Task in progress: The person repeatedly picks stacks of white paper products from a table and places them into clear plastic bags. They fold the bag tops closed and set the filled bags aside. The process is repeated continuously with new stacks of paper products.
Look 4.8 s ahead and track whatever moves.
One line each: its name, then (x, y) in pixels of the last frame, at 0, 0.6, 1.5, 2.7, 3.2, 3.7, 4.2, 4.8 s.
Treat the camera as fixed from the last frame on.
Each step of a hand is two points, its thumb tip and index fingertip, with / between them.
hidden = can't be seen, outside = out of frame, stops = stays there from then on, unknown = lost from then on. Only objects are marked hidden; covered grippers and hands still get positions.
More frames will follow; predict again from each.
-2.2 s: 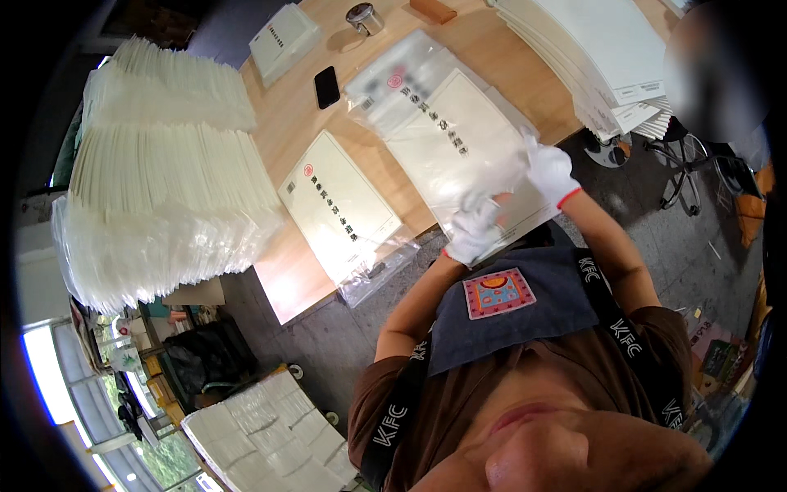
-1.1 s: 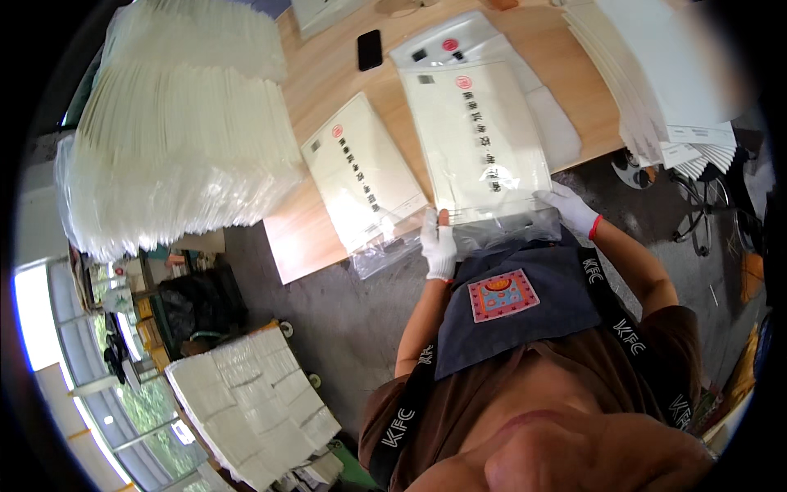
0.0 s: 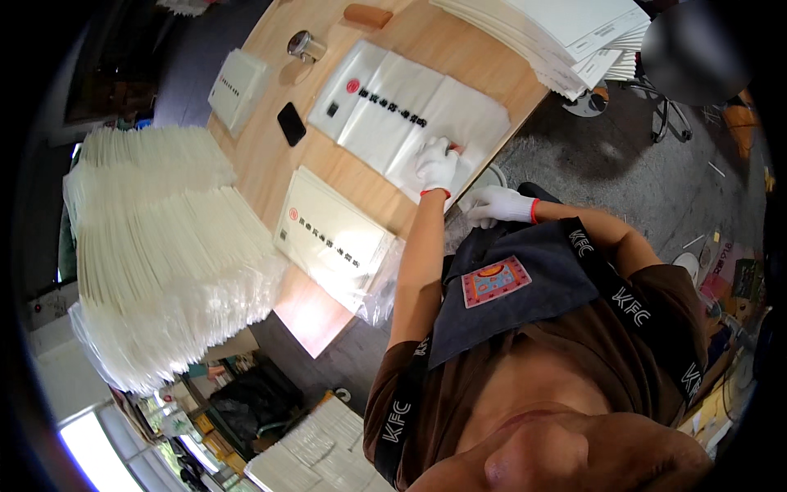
clear printed plastic bag: (406, 121) (419, 128) (443, 108) (414, 143) (418, 134) (431, 151) (431, 162) (356, 217)
white paper stack: hidden (537, 15) outside (491, 146) (437, 133) (446, 165) (431, 153) (351, 204)
left hand: (456, 151)/(450, 151) (388, 108)/(383, 100) (515, 69)/(511, 62) (463, 151)/(459, 120) (499, 143)/(508, 125) (425, 219)/(419, 225) (446, 258)/(437, 260) (362, 275)/(356, 272)
right hand: (472, 212)/(472, 214) (473, 129)/(478, 129) (582, 55)/(571, 36) (543, 163)/(553, 156) (479, 160)/(473, 139) (517, 153)/(520, 147) (541, 197)/(550, 191) (438, 196)/(435, 194)

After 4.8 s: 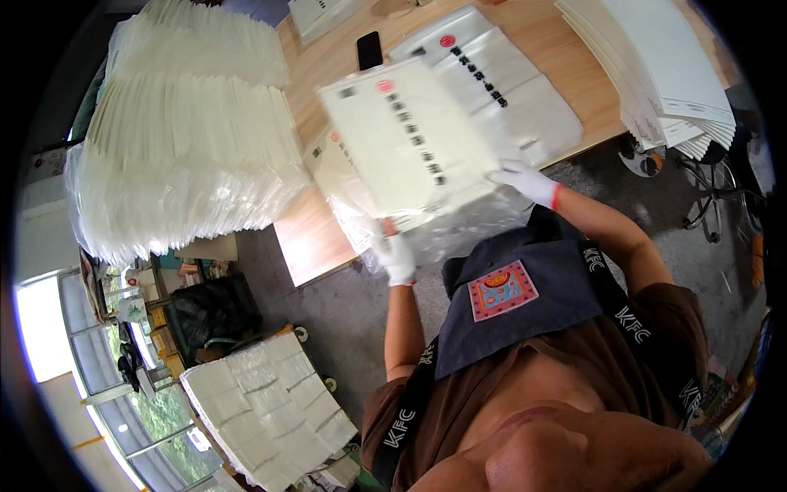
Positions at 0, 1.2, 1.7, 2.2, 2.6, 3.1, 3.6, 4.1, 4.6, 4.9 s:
clear printed plastic bag: (416, 154) (378, 174) stops
white paper stack: (411, 141) (371, 167) stops
clear printed plastic bag: (498, 89) (498, 92) (509, 105) (527, 117) (532, 104) (511, 101) (515, 124) (480, 131) (495, 95) (494, 126)
white paper stack: hidden (698, 84) (698, 84) (698, 84) (698, 75) (678, 101) (643, 88) (559, 147) (524, 119) (510, 144)
left hand: (389, 215)/(382, 209) (529, 140)/(523, 135) (498, 77)/(494, 72) (592, 179)/(603, 172) (578, 102)/(578, 102) (610, 89)/(613, 90) (598, 178)/(600, 118) (547, 172)/(550, 134) (549, 140)/(559, 130) (511, 193)/(513, 185)
right hand: (494, 173)/(490, 171) (546, 156)/(540, 162) (553, 129)/(557, 133) (556, 153)/(552, 143) (666, 122)/(667, 104) (655, 167)/(667, 139) (621, 134)/(627, 118) (581, 166)/(586, 156) (532, 153)/(527, 134) (571, 158)/(574, 143)

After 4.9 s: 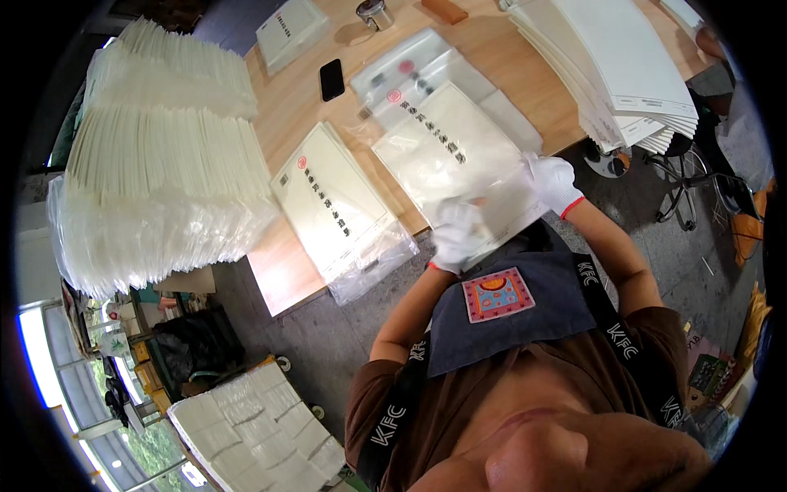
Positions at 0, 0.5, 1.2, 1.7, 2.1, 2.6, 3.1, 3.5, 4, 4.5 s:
clear printed plastic bag: (445, 150) (458, 182) (326, 203) (337, 204) stops
white paper stack: (461, 166) (456, 175) (319, 188) (331, 198) stops
clear printed plastic bag: hidden (440, 117) (440, 117) (440, 117) (449, 114) (472, 123) (511, 115) (529, 103) (492, 105) (481, 152)
white paper stack: hidden hidden hidden hidden (622, 72) (622, 72) (622, 72) (627, 58) (585, 121) (545, 149)
left hand: (469, 213)/(470, 205) (448, 288)/(440, 289) (328, 261)/(313, 251) (404, 194)/(390, 178) (476, 157)/(474, 154) (449, 103)/(448, 87) (520, 139)/(517, 129) (559, 103)/(559, 97) (515, 129)/(518, 128) (446, 100)/(454, 79)
right hand: (525, 170)/(528, 155) (550, 264)/(552, 253) (392, 206)/(395, 206) (455, 238)/(456, 238) (489, 182)/(486, 185) (502, 149)/(503, 145) (544, 152)/(539, 141) (621, 108)/(622, 93) (620, 157)/(620, 125) (577, 191)/(583, 184)

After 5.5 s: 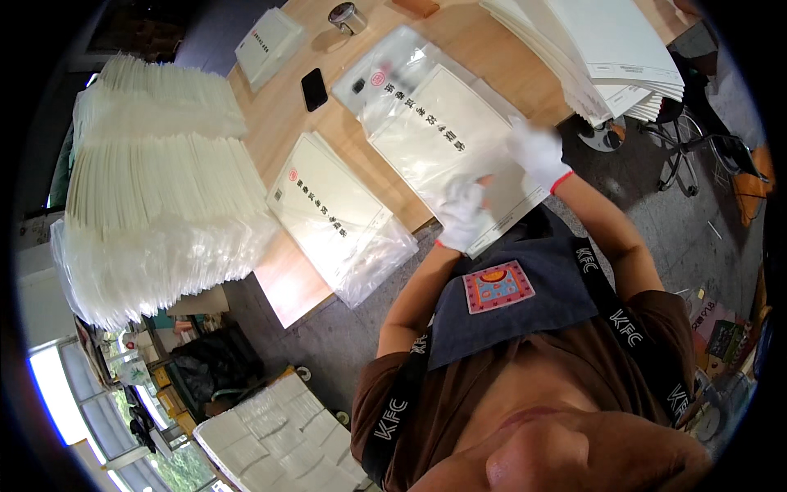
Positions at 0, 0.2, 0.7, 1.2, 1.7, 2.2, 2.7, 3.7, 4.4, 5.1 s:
clear printed plastic bag: (437, 129) (445, 137) (451, 150) (418, 163) (329, 209) (336, 210) stops
white paper stack: (457, 157) (457, 161) (450, 144) (416, 152) (326, 200) (326, 206) stops
clear printed plastic bag: hidden hidden (391, 66) (391, 66) (391, 66) (430, 109) (446, 117) (453, 103) (464, 131) (417, 108)
white paper stack: hidden hidden hidden hidden hidden (603, 50) (603, 50) (587, 24) (554, 76) (533, 173)
left hand: (476, 195)/(473, 184) (423, 208)/(418, 206) (443, 250)/(440, 243) (402, 232)/(391, 226) (338, 274)/(318, 265) (471, 149)/(467, 149) (400, 86)/(397, 79) (524, 89)/(524, 82) (543, 180)/(537, 117) (430, 174)/(430, 164)
right hand: (513, 144)/(515, 127) (524, 160)/(528, 153) (549, 201)/(556, 202) (491, 177)/(483, 176) (398, 238)/(402, 235) (476, 201)/(476, 203) (491, 133)/(493, 133) (597, 80)/(596, 64) (554, 127)/(560, 105) (545, 182)/(553, 173)

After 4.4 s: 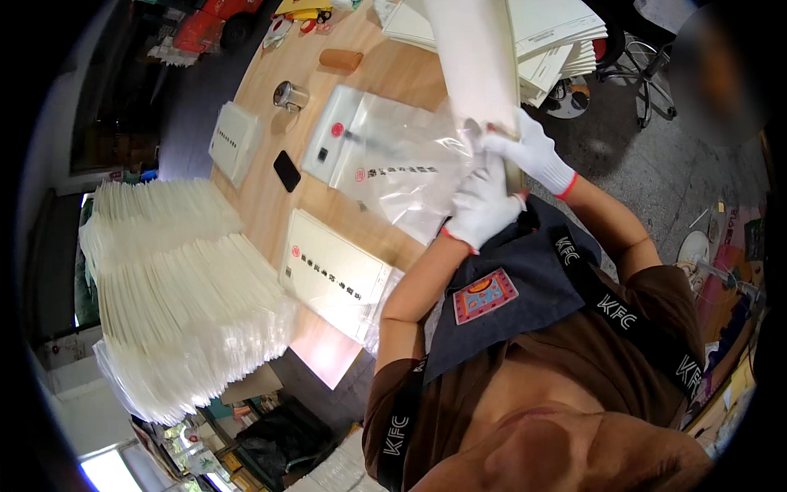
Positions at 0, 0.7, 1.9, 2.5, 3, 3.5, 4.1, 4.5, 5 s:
clear printed plastic bag: (412, 172) (362, 170) (379, 185) (410, 201) (415, 195) (364, 250) (328, 279) stops
white paper stack: (477, 80) (494, 182) (405, 198) (420, 199) (415, 187) (361, 240) (325, 274) stops
clear printed plastic bag: hidden hidden hidden (340, 127) (340, 127) (340, 127) (340, 127) (389, 152) (401, 159)
left hand: (505, 184)/(474, 129) (400, 220)/(397, 212) (462, 202)/(462, 196) (445, 282)/(442, 281) (456, 283)/(449, 274) (389, 303)/(364, 299) (368, 273)/(345, 268) (435, 175)/(433, 176) (350, 153)/(341, 140)
right hand: (492, 131)/(493, 105) (509, 184)/(516, 171) (467, 169)/(446, 149) (528, 207)/(534, 197) (541, 198)/(546, 198) (453, 222)/(455, 226) (443, 268)/(445, 269) (462, 212)/(465, 217) (451, 150)/(453, 147)

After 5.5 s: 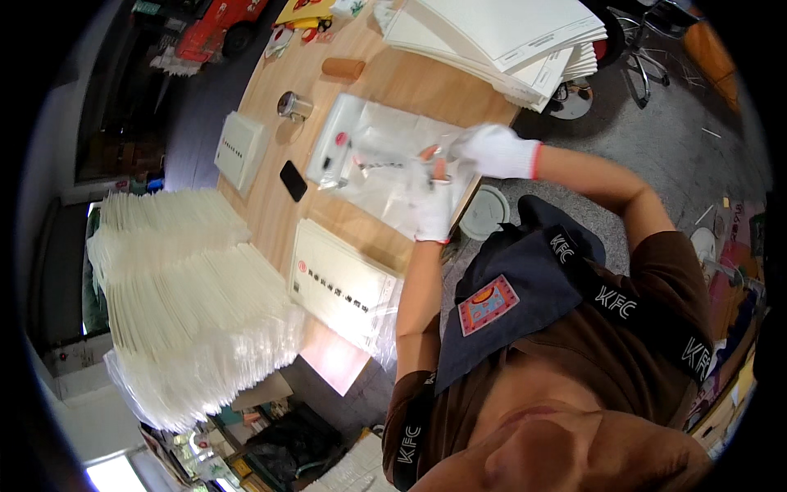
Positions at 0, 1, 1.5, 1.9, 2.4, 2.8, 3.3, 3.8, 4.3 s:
clear printed plastic bag: (400, 170) (390, 174) (385, 204) (389, 171) (385, 184) (406, 189) (410, 206) (405, 220) (338, 299)
white paper stack: (510, 25) (464, 107) (439, 172) (446, 175) (414, 202) (434, 217) (410, 200) (396, 213) (328, 294)
left hand: (439, 166)/(436, 156) (458, 171)/(446, 146) (370, 193)/(372, 155) (443, 217)/(439, 201) (455, 209)/(448, 196) (408, 259)/(402, 264) (438, 287)/(432, 295) (415, 286)/(403, 289) (373, 346)/(351, 345)
right hand: (462, 163)/(449, 154) (512, 140)/(504, 97) (508, 167)/(505, 158) (455, 158)/(444, 159) (464, 183)/(446, 165) (482, 184)/(490, 176) (512, 211)/(525, 204) (470, 207)/(466, 204) (400, 297)/(405, 293)

